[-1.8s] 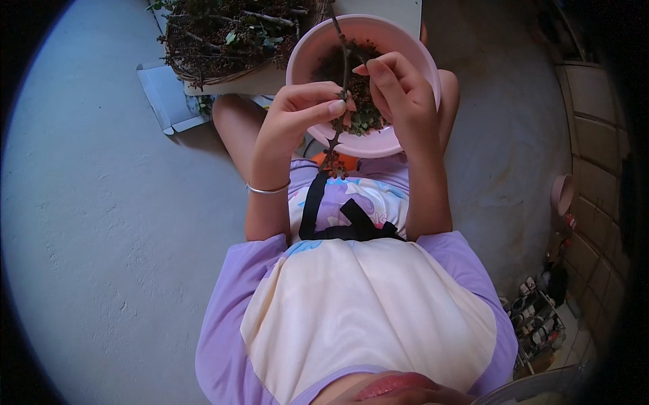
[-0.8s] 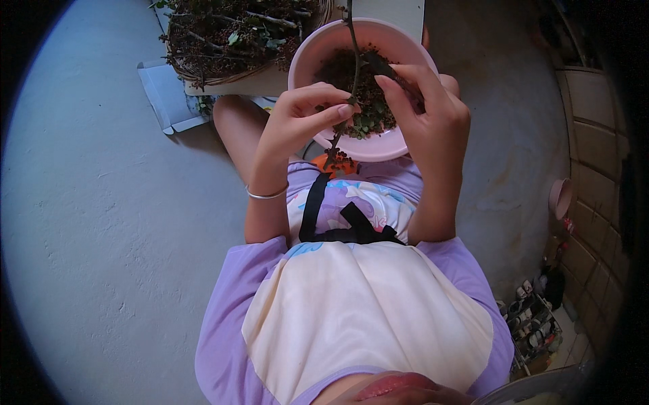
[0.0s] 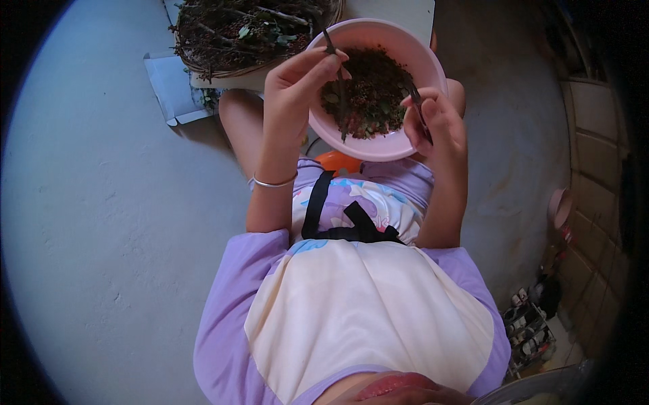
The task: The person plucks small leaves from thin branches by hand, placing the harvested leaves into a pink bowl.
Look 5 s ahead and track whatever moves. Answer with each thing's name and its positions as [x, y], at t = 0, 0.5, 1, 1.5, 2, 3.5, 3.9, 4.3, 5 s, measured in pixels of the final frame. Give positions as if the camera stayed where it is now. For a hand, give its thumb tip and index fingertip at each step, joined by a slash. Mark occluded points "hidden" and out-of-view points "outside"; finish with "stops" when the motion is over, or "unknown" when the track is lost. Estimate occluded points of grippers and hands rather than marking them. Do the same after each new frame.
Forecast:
thin thorny branch: [331, 47] [314, 46] [323, 44] [322, 41] [314, 39] [314, 40] [305, 42] [315, 46] [328, 33]
small dark snips: [420, 110] [384, 134] [378, 126] [369, 130] [390, 104] [397, 113] [383, 135] [375, 130] [396, 110]
left hand: [332, 61]/[341, 53] [314, 57]/[315, 39] [323, 60]/[333, 45] [315, 54]/[334, 47] [307, 49]/[323, 43] [314, 54]/[331, 50] [302, 57]/[319, 50] [317, 64]/[333, 55] [328, 45]/[343, 40]
right hand: [429, 101]/[408, 102] [390, 141]/[374, 139] [385, 134]/[368, 136] [375, 126]/[357, 138] [383, 106]/[389, 98] [400, 121]/[403, 108] [386, 144]/[371, 138] [382, 139]/[372, 133] [397, 117]/[383, 117]

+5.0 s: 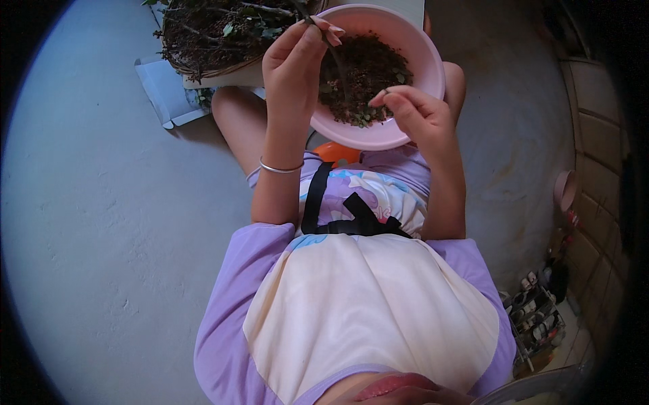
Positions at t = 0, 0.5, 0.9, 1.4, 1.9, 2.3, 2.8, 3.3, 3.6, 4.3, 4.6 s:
thin thorny branch: [308, 20] [290, 24] [289, 31] [301, 28] [314, 31] [320, 33] [348, 37] [373, 33] [379, 35] [374, 43] [374, 42]
small dark snips: [388, 95] [387, 120] [383, 115] [389, 100] [381, 98] [374, 99] [426, 75] [417, 35] [409, 31] [406, 31] [402, 37]
left hand: [310, 33]/[325, 26] [296, 40]/[311, 32] [299, 47]/[313, 40] [310, 43]/[326, 36] [316, 51]/[336, 51] [319, 53]/[340, 53] [350, 55]/[357, 50] [371, 80]/[367, 68] [369, 85]/[366, 73] [349, 78]/[348, 65] [358, 71]/[359, 61]
right hand: [390, 103]/[375, 104] [394, 110]/[369, 124] [388, 105]/[365, 119] [393, 104]/[376, 104] [385, 111]/[375, 97] [379, 109]/[369, 97] [431, 75]/[414, 68] [411, 48]/[413, 31] [399, 42]/[403, 25] [400, 46]/[403, 27] [399, 52]/[399, 33]

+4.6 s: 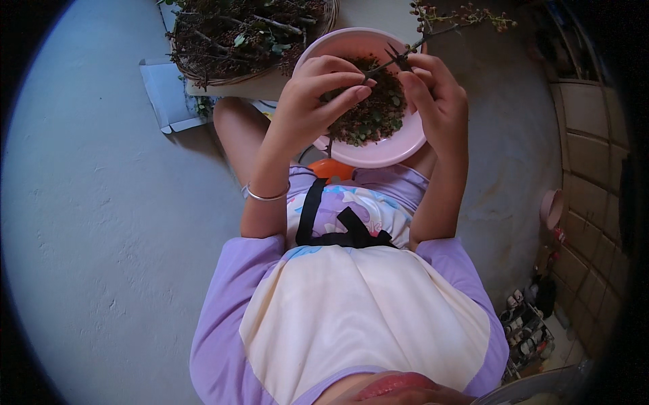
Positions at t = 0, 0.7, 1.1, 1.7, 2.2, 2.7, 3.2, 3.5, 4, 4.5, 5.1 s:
thin thorny branch: [379, 68] [373, 63] [379, 64] [384, 64] [392, 67] [397, 72] stops
small dark snips: [405, 65] [427, 79] [418, 71] [423, 73] [427, 50] [439, 60] [436, 61] [434, 60] [439, 72] [434, 71] [427, 72]
left hand: [363, 93]/[364, 84] [362, 103]/[367, 90] [364, 107]/[365, 93] [364, 108]/[363, 96] [366, 110]/[364, 98] [365, 112]/[364, 101] stops
right hand: [401, 78]/[401, 61] [421, 89]/[417, 77] [417, 85]/[414, 74] [420, 86]/[420, 74] [414, 63]/[432, 47] [427, 66]/[439, 49] [426, 68]/[438, 54] [425, 67]/[437, 57] [437, 72]/[448, 69] [438, 77]/[435, 76] [429, 84]/[430, 78]

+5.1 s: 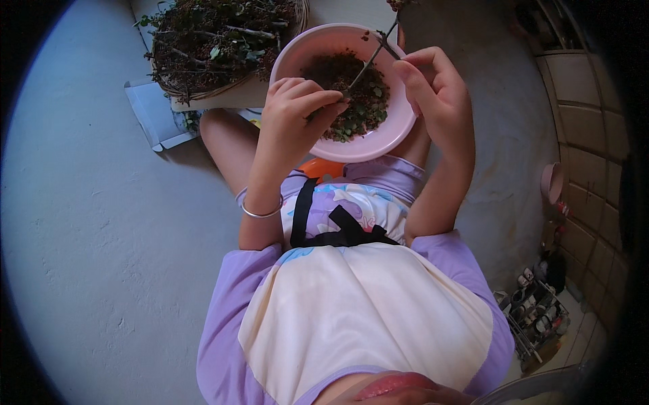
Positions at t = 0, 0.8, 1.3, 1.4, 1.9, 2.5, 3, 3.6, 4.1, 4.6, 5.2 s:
thin thorny branch: [366, 67] [372, 65] [362, 59] [367, 62] [363, 63] [345, 78] [339, 78] [345, 82] [341, 79] [339, 82] [343, 84]
small dark snips: [398, 57] [403, 54] [407, 47] [405, 42] [387, 48] [370, 69] [392, 60] [390, 56] [396, 53] [397, 58] [401, 62]
left hand: [339, 109]/[336, 101] [342, 106]/[339, 98] [332, 106]/[334, 96] [332, 110]/[334, 100] [319, 108]/[319, 89] [342, 94]/[340, 82] [340, 95]/[336, 83] [347, 99]/[343, 89] [342, 98]/[340, 86] stops
right hand: [400, 69]/[403, 63] [405, 62]/[401, 63] [419, 54]/[407, 55] [416, 51]/[403, 52] [392, 59]/[384, 56] [359, 79]/[360, 72] [394, 74]/[387, 64] [388, 68]/[383, 55] [401, 66]/[389, 55] [405, 70]/[391, 66] [408, 72]/[398, 67]

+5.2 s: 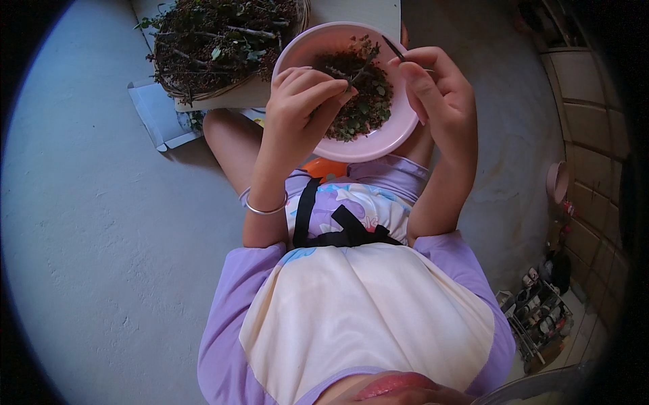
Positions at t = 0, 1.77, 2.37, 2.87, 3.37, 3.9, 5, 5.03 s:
thin thorny branch: [343, 82] hidden [349, 107] [353, 111] [355, 112] [353, 111] [349, 118] [348, 117]
small dark snips: [402, 59] [436, 108] [431, 107] [432, 109] [428, 111] [436, 116] [420, 104] [422, 97]
right hand: [409, 69]/[398, 63] [444, 112]/[437, 112] [442, 112]/[438, 111] [442, 114]/[437, 113] [435, 117]/[431, 114] [443, 127]/[445, 115] [421, 110]/[425, 94] [423, 103]/[426, 89]

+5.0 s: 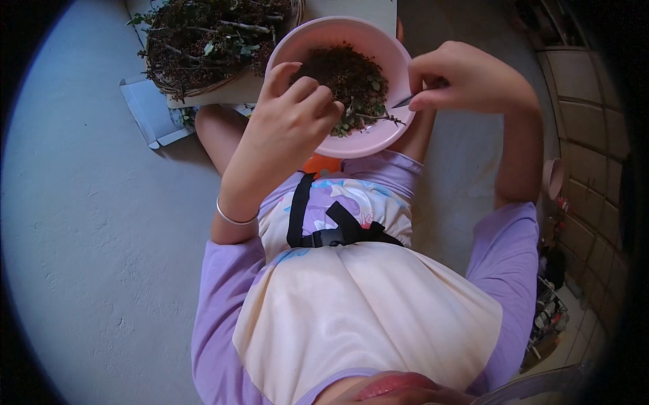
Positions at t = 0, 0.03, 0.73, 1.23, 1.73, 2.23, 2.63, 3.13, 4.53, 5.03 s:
thin thorny branch: [343, 111] [342, 110] [143, 124] hidden hidden hidden hidden hidden hidden hidden
small dark snips: [416, 97] [418, 91] [427, 86] [395, 83] [378, 90] [360, 101] [375, 103] [384, 108] [420, 97] [367, 106]
thick thorny branch: hidden hidden hidden hidden hidden hidden hidden hidden [212, 20] [272, 84]
left hand: [322, 117]/[331, 110] [322, 115]/[331, 107] [104, 107]/[108, 93] [113, 75]/[117, 75] [160, 20]/[156, 25] outside outside outside [183, 15]/[176, 1] [274, 87]/[262, 74]
right hand: [417, 103]/[421, 88] [419, 96]/[422, 82] [430, 69]/[416, 76] [400, 78]/[393, 85] [377, 85]/[372, 91] [363, 97]/[361, 102] [374, 102]/[374, 106] [383, 104]/[382, 107] [431, 96]/[412, 86] [368, 120]/[362, 100]

